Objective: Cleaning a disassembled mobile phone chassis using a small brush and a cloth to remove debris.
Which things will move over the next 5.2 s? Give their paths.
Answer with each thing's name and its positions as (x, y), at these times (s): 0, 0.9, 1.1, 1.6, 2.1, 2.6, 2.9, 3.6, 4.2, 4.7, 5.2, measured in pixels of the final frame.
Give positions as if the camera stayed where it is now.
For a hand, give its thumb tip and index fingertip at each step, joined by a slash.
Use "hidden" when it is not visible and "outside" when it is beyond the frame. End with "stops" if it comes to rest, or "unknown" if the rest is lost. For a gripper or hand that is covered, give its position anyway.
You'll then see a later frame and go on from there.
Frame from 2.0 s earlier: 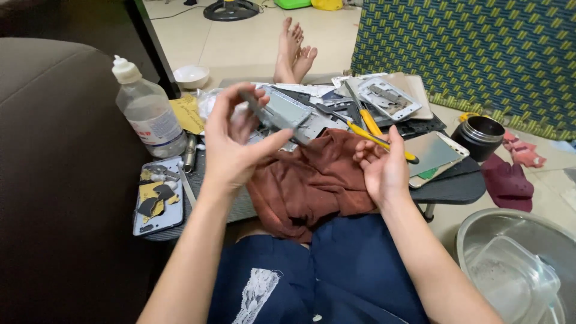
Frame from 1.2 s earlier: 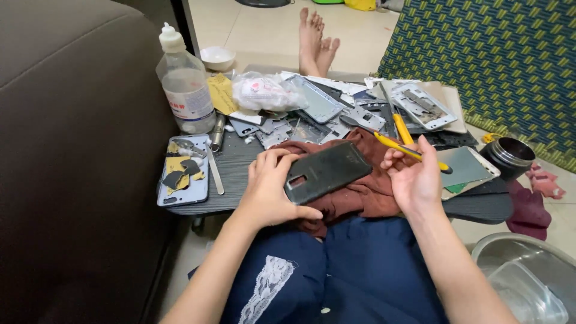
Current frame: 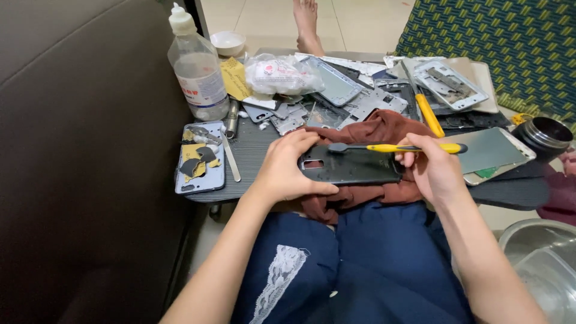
yellow and gray toothbrush: (398, 148) (391, 158) (392, 149) (404, 151) (402, 155) (399, 149) (393, 152) (386, 155) (388, 150) (388, 156) (386, 151)
right hand: (413, 132)/(408, 160) (403, 138)/(399, 155) (403, 132)/(394, 154) (419, 138)/(415, 143) (418, 141)/(413, 148) (414, 138)/(409, 147) (406, 141)/(400, 147) (398, 145)/(394, 162) (396, 137)/(397, 156) (394, 143)/(397, 159) (393, 139)/(390, 153)

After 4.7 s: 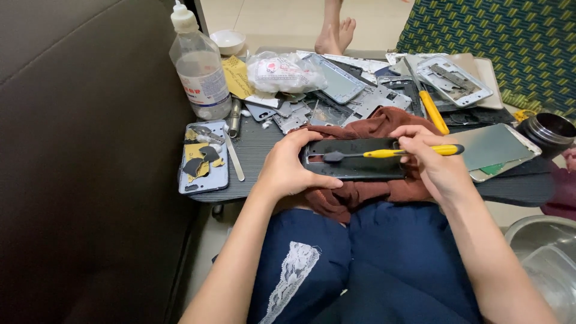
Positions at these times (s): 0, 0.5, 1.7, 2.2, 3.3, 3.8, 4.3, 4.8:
yellow and gray toothbrush: (393, 153) (391, 148) (401, 132) (392, 137) (370, 156) (368, 148) (362, 157) (374, 152)
left hand: (342, 187)/(323, 138) (340, 186)/(321, 138) (264, 121)/(282, 116) (265, 113)/(282, 114) (262, 112)/(280, 116) stops
right hand: (399, 139)/(402, 156) (398, 136)/(395, 150) (408, 114)/(401, 109) (404, 101)/(390, 106) (389, 117)/(370, 129) (386, 117)/(367, 127) (375, 113)/(354, 132) (395, 112)/(375, 134)

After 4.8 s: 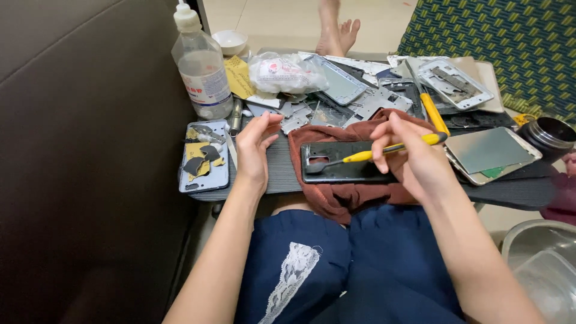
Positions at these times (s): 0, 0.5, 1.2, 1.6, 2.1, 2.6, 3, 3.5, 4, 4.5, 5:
yellow and gray toothbrush: (375, 154) (380, 151) (384, 149) (427, 150) (428, 147) (396, 150) (419, 149) (446, 144) (404, 144) (424, 140) (423, 132)
right hand: (397, 114)/(377, 136) (395, 121)/(380, 137) (395, 126)/(384, 131) (446, 117)/(433, 124) (443, 114)/(430, 125) (408, 124)/(397, 131) (433, 118)/(420, 126) (465, 115)/(451, 121) (414, 126)/(405, 117) (434, 126)/(431, 130) (457, 117)/(438, 123)

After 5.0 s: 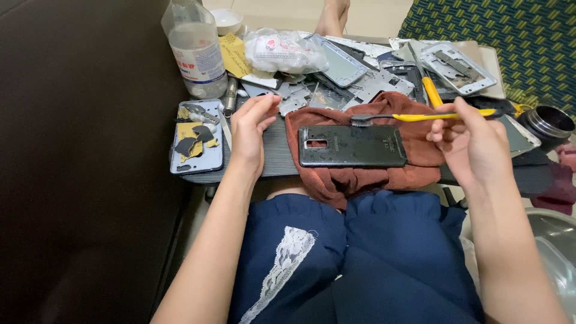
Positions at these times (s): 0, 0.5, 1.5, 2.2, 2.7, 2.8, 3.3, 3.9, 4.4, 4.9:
yellow and gray toothbrush: (427, 117) (435, 116) (404, 124) (418, 125) (413, 124) (412, 124) (416, 127) (413, 126) (428, 127) (429, 127)
right hand: (463, 101)/(442, 109) (474, 105)/(467, 109) (440, 110)/(437, 111) (457, 112)/(452, 114) (449, 111)/(446, 113) (448, 112)/(446, 114) (454, 114)/(447, 116) (448, 116)/(442, 120) (465, 117)/(459, 120) (467, 116)/(462, 123)

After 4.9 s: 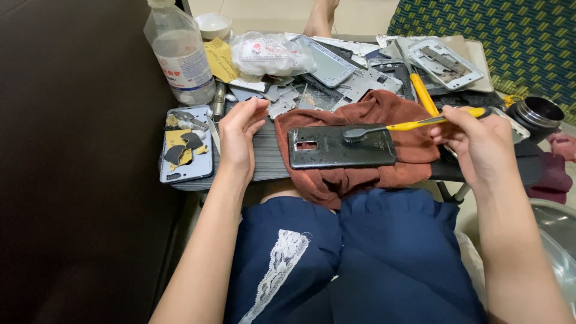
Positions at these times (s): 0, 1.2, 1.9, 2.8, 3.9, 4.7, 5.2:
black phone back housing: (341, 147) (341, 147) (341, 147) (341, 147) (333, 146) (327, 145) (327, 145)
yellow and gray toothbrush: (416, 124) (383, 124) (376, 130) (365, 127) (392, 120) (386, 127) (395, 117)
left hand: (250, 101)/(268, 104) (250, 102)/(267, 104) (252, 103)/(269, 104) (278, 108)/(278, 103) (315, 172)/(296, 138) (296, 130)/(268, 97) (294, 130)/(266, 97)
right hand: (451, 113)/(447, 119) (416, 115)/(412, 116) (413, 117)/(408, 120) (393, 105)/(388, 113) (429, 97)/(419, 101) (414, 105)/(409, 101) (428, 100)/(420, 100)

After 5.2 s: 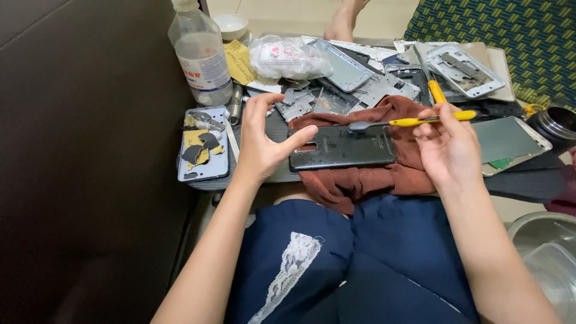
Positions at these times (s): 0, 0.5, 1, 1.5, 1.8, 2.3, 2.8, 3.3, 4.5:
left hand: (311, 132)/(284, 99) (312, 131)/(285, 100) (313, 131)/(288, 101) (312, 131)/(289, 107) (311, 130)/(288, 108) (310, 132)/(288, 111) stops

